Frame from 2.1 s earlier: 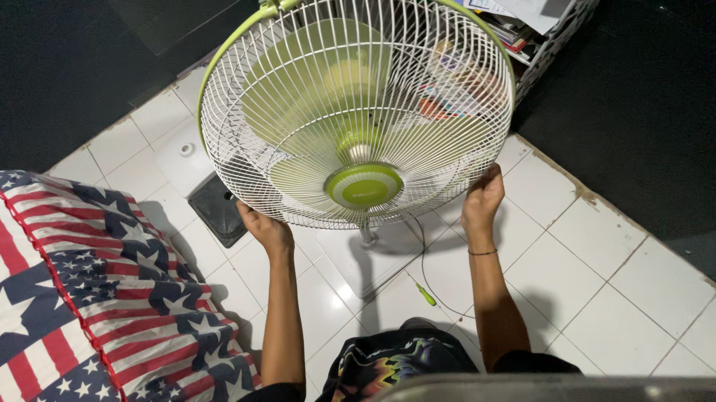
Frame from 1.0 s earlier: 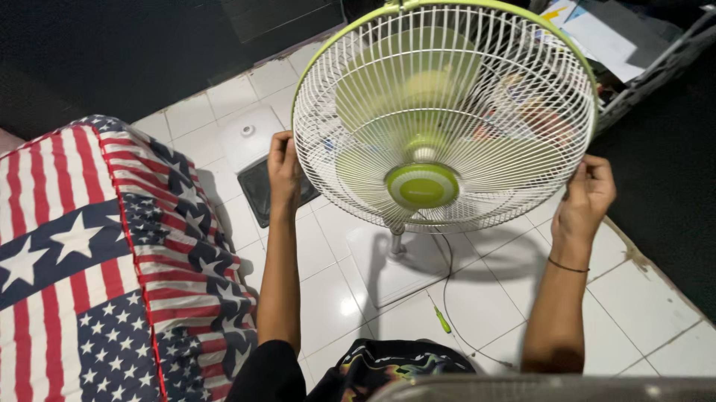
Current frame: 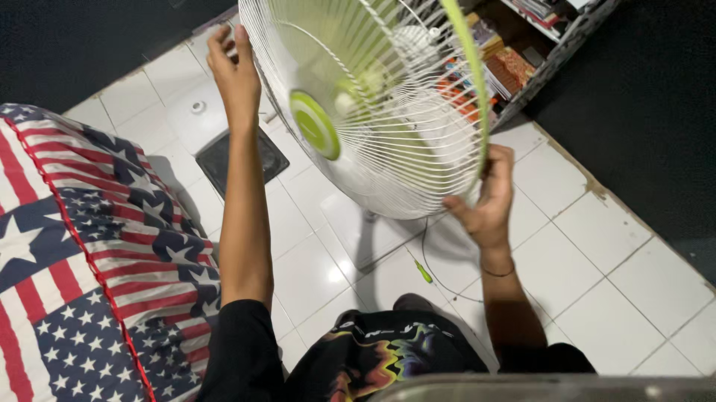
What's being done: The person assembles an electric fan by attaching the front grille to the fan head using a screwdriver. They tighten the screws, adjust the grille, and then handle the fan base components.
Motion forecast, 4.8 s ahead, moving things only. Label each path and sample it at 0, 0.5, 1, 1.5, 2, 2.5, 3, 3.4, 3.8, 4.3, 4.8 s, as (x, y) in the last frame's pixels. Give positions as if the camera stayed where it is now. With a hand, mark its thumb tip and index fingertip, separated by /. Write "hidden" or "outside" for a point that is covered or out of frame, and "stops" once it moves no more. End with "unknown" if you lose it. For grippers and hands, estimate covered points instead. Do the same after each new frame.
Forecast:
green and white standing fan: (375, 100) (351, 106) (346, 72) (346, 72) (346, 72) (346, 72) (346, 72) (346, 72) (344, 94) (355, 90) (334, 87)
green-handled screwdriver: (422, 269) (422, 269) (422, 269) (404, 236) (404, 248) (417, 211) (473, 49) hidden hidden hidden hidden
left hand: (239, 32)/(227, 25) (291, 147)/(267, 116) (334, 211)/(341, 209) (327, 231)/(333, 231) (330, 225)/(337, 226) (277, 193)/(276, 187) (239, 107)/(242, 104) outside outside outside outside
right hand: (442, 199)/(475, 147) (430, 196)/(438, 159) (407, 227)/(407, 219) (400, 258)/(397, 245) (396, 259)/(401, 255) (426, 218)/(414, 217) (475, 137)/(471, 133) outside outside outside outside

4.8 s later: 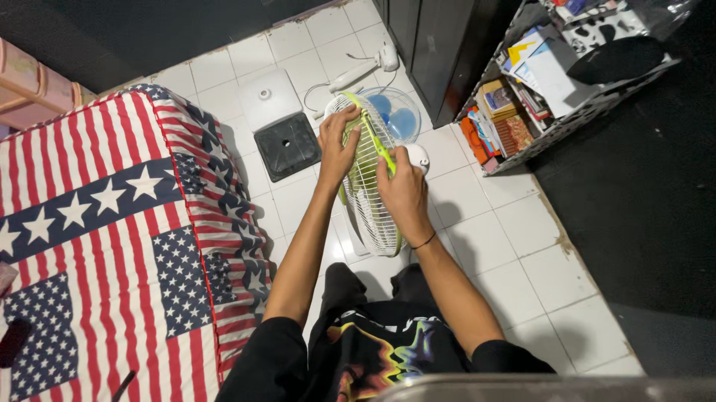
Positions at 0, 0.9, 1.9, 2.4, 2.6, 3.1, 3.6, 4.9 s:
green-handled screwdriver: (381, 148) (372, 140) (369, 142) (371, 147) (375, 148) (374, 148) (370, 147) (367, 150)
left hand: (359, 131)/(359, 114) (353, 128)/(357, 109) (349, 131)/(354, 111) (348, 132)/(353, 113) (348, 132)/(354, 114) (347, 133)/(352, 114) (346, 136)/(352, 115) (345, 139)/(351, 119)
right hand: (381, 157)/(390, 155) (377, 154)/(387, 141) (376, 148)/(383, 150) (372, 155)/(382, 159) (373, 154)/(386, 149) (379, 145)/(380, 152) stops

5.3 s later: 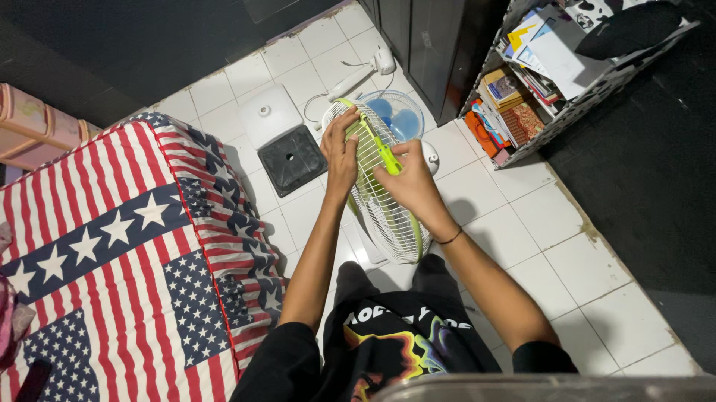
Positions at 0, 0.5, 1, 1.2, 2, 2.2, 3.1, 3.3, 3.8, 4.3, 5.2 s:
green-handled screwdriver: (385, 153) (383, 143) (381, 144) (383, 148) (380, 146) (384, 150) (382, 149) (382, 147) (387, 156) (385, 157) (395, 179)
left hand: (355, 138)/(359, 116) (354, 138)/(358, 115) (353, 138)/(358, 116) (353, 138)/(358, 117) (355, 141)/(359, 119) (355, 141)/(359, 119) (355, 143)/(360, 121) (356, 144)/(360, 121) (357, 146)/(361, 123) (357, 148)/(361, 125) (358, 152)/(360, 132)
right hand: (381, 162)/(395, 148) (388, 152)/(390, 154) (387, 162)/(398, 153) (384, 158)/(395, 157) (385, 163)/(395, 157) (384, 157)/(394, 154) (384, 161)/(395, 154) (390, 153)/(398, 156) (385, 167)/(400, 155) (385, 166)/(399, 150) (392, 161)/(394, 166)

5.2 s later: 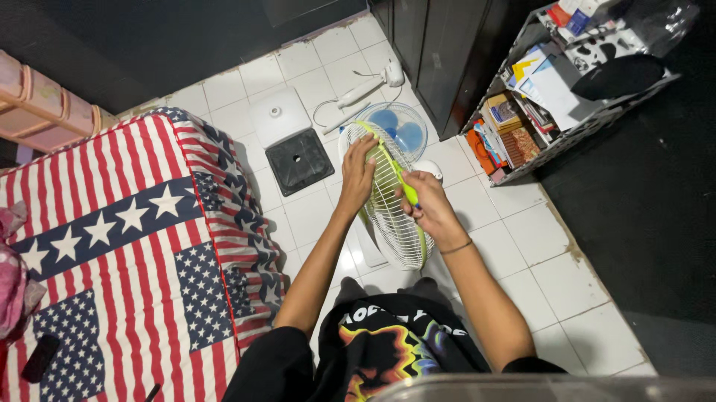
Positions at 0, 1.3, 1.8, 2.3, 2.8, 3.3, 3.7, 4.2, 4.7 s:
green and white standing fan: (388, 195) (402, 208) stops
green-handled screwdriver: (406, 188) (522, 352) (457, 294) (436, 286) (459, 280) (513, 317) (517, 280) (464, 168) (393, 120)
black fan power cord: hidden (475, 273) (475, 273) (459, 259) (460, 263) (509, 311) (529, 333) (494, 251) (451, 189)
left hand: (372, 159)/(376, 141) (527, 361)/(517, 347) (465, 298)/(457, 287) (444, 289)/(435, 289) (465, 286)/(458, 279) (526, 321)/(517, 312) (542, 284)/(524, 287) (485, 175)/(468, 183) (406, 124)/(390, 130)
right hand: (405, 170)/(406, 175) (534, 307)/(533, 307) (494, 321)/(492, 322) (465, 321)/(475, 315) (505, 277)/(502, 275) (587, 300)/(585, 296) (547, 310)/(564, 285) (510, 292)/(507, 288) (474, 212)/(471, 202)

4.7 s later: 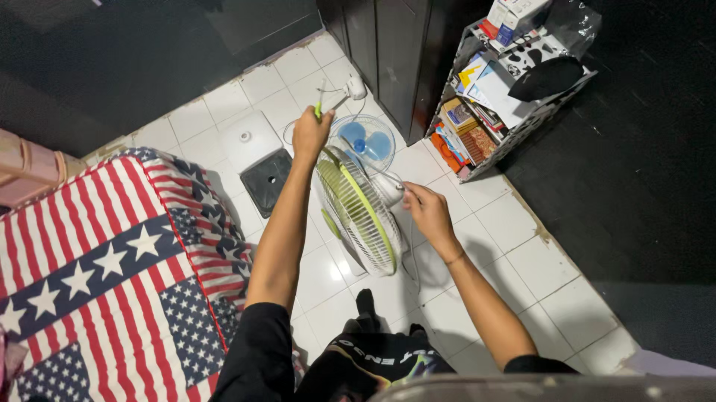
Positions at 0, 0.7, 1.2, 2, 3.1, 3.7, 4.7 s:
green and white standing fan: (358, 209) (358, 209) (358, 209) (416, 166) (421, 157) (437, 146) (372, 186)
green-handled screwdriver: (319, 108) (286, 115) (272, 167) (293, 184) (319, 209) (318, 203) (313, 211)
black fan power cord: (386, 173) (370, 151) hidden hidden (443, 192) stops
left hand: (333, 112)/(319, 120) (300, 113)/(293, 123) (283, 161)/(281, 171) (299, 178)/(302, 182) (324, 207)/(327, 209) (324, 201)/(326, 203) (309, 206)/(317, 205)
right hand: (407, 194)/(405, 184) (365, 156)/(362, 159) (411, 166)/(407, 162) (387, 232)/(386, 223) (367, 201)/(377, 193) (397, 175)/(407, 168) (326, 210)/(325, 207)

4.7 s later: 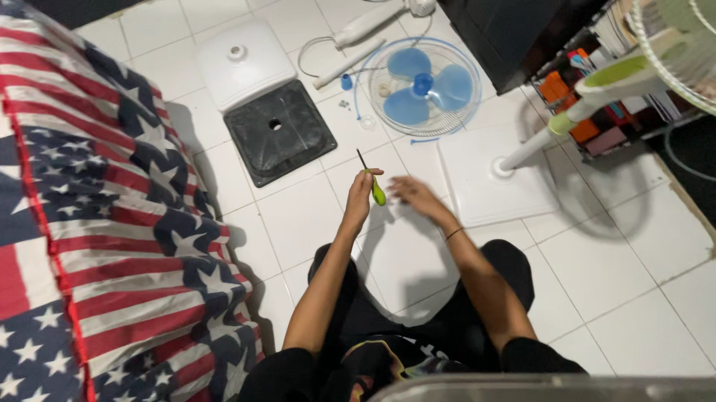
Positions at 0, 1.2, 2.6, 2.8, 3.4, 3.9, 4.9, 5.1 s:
green-handled screwdriver: (374, 185) (336, 101) (397, 156) (391, 159) (350, 149) (326, 152) (306, 155) (305, 150)
black square base plate: (280, 132) (280, 137) (299, 145) (304, 143) (306, 155) (301, 162) (318, 170) (319, 170)
left hand: (368, 174)/(381, 175) (258, 104)/(257, 109) (321, 190)/(300, 173) (329, 189)/(307, 171) (302, 111)/(294, 111) (256, 104)/(245, 98) (266, 101)/(250, 77) (268, 103)/(251, 79)
right hand: (397, 186)/(391, 180) (331, 114)/(344, 118) (400, 168)/(400, 161) (393, 170)/(392, 165) (348, 155)/(343, 142) (326, 157)/(320, 139) (313, 156)/(304, 135) (314, 153)/(303, 131)

